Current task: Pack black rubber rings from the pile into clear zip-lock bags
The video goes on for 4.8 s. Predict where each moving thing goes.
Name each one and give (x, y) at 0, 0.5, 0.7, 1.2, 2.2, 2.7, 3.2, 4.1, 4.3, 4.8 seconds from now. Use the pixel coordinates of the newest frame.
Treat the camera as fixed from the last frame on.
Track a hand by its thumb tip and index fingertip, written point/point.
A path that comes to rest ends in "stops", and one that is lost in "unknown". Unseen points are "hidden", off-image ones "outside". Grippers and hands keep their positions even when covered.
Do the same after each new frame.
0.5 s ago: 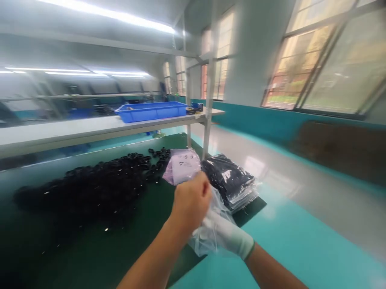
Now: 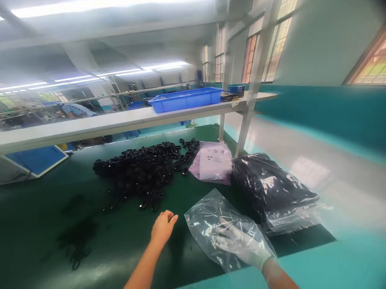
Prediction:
clear zip-lock bag: (222, 230) (207, 232) (206, 228) (220, 222) (230, 233) (234, 220) stops
heap of black rings: (140, 181) (140, 181) (140, 181) (140, 181) (140, 181) (140, 181) (140, 181) (142, 175) (143, 180) (139, 194)
left hand: (176, 214)/(175, 216) (190, 195)/(189, 198) (191, 190)/(188, 191) (179, 195)/(180, 199) (171, 181)/(175, 180) (222, 218)/(224, 214) (129, 175)/(130, 177) (128, 170)/(133, 168) (136, 165)/(142, 164) (136, 177)/(143, 173)

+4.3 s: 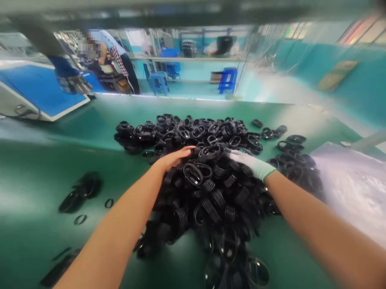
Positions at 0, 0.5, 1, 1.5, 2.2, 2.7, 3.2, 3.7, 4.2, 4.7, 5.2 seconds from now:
heap of black rings: (206, 193) (207, 239) (211, 268) stops
left hand: (192, 152)/(196, 148) (196, 187)/(203, 173) (173, 191)/(170, 175) outside outside outside unknown
right hand: (229, 156)/(224, 152) (238, 194)/(230, 184) (327, 218)/(306, 200) unknown

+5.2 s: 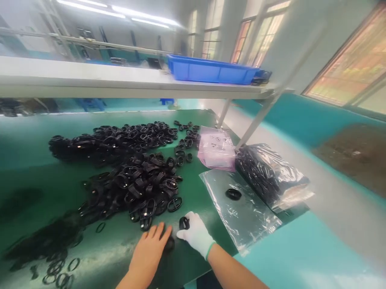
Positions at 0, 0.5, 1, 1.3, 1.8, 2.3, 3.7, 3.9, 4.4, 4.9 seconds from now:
stack of black oval rings: (184, 224) (184, 229) (183, 234) (183, 230) (183, 231) (181, 235) (180, 237) (179, 236) (179, 237) (176, 241)
black oval ring bundle: (168, 241) (172, 244) (178, 237) hidden hidden hidden hidden hidden hidden hidden
black oval ring bundle: (146, 222) (146, 222) (146, 222) (146, 222) (165, 245) (172, 244) hidden hidden hidden hidden
black oval ring bundle: hidden hidden hidden hidden (144, 224) (144, 224) (144, 224) (142, 223) (147, 244) (164, 249)
left hand: (158, 249)/(172, 231) (172, 262)/(171, 229) (182, 252)/(178, 223) (176, 239)/(173, 221) (150, 250)/(160, 249) (175, 262)/(170, 227) (169, 243)/(161, 225) (143, 236)/(145, 233) (147, 264)/(152, 228) (174, 266)/(167, 231)
right hand: (179, 235)/(184, 220) (181, 235)/(183, 221) (184, 233)/(184, 221) (182, 236)/(185, 221) (182, 237)/(185, 221) (183, 235)/(185, 220) (179, 242)/(184, 223) (178, 242)/(185, 223) (178, 243)/(183, 226) (179, 240)/(184, 226)

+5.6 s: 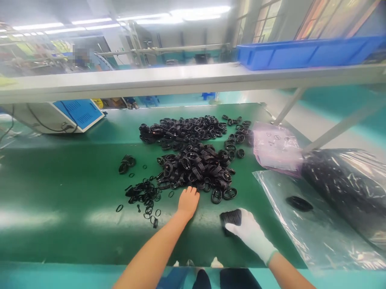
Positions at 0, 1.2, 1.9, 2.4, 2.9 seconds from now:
black oval ring bundle: (299, 204) (299, 204) (299, 204) (299, 204) (294, 194)
stack of black oval rings: (231, 219) (231, 222) (227, 216) (226, 212) (335, 222)
left hand: (195, 198)/(200, 199) (223, 236)/(219, 210) (214, 233)/(217, 211) unknown
right hand: (230, 224)/(236, 212) (237, 212)/(241, 209) (221, 223)/(243, 208) (227, 221)/(245, 202) (334, 230)/(358, 217)

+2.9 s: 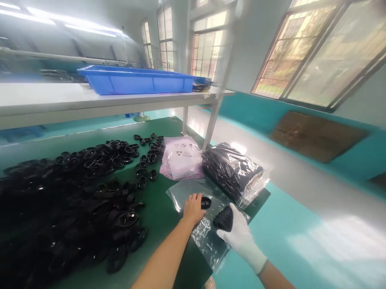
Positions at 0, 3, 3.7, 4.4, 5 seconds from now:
clear zip-lock bag: (204, 221) (221, 219) (220, 223) (222, 222) (218, 221)
black oval ring bundle: (204, 203) (162, 219) stops
stack of black oval rings: (224, 219) (196, 204) (198, 196) (199, 199) (200, 191)
left hand: (206, 210)/(205, 196) (202, 230)/(204, 219) (187, 227)/(185, 211) (191, 228)/(188, 211) (186, 226)/(183, 211)
right hand: (224, 229)/(233, 204) (198, 208)/(199, 190) (196, 211)/(198, 189) (201, 220)/(198, 213) (197, 221)/(195, 207)

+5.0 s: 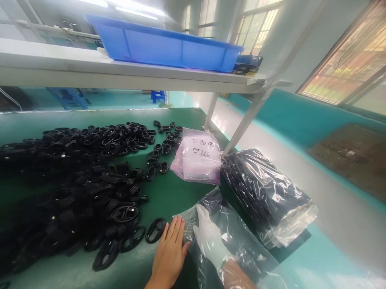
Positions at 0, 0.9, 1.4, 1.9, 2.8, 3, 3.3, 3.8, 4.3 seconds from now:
clear zip-lock bag: (226, 245) (225, 243) (227, 249) (230, 257) stops
black oval ring bundle: (156, 230) (156, 230) (157, 232) (141, 273) outside outside outside outside outside
black oval ring bundle: hidden hidden hidden hidden (104, 266) (104, 266) (104, 266) (122, 248) outside
left hand: (186, 242)/(187, 221) (182, 233)/(186, 214) (160, 238)/(160, 228) (132, 275)/(138, 273) outside/(117, 277) outside/(111, 287) outside (114, 269)/(123, 261) outside
right hand: (202, 243)/(202, 222) (203, 234)/(200, 212) unknown

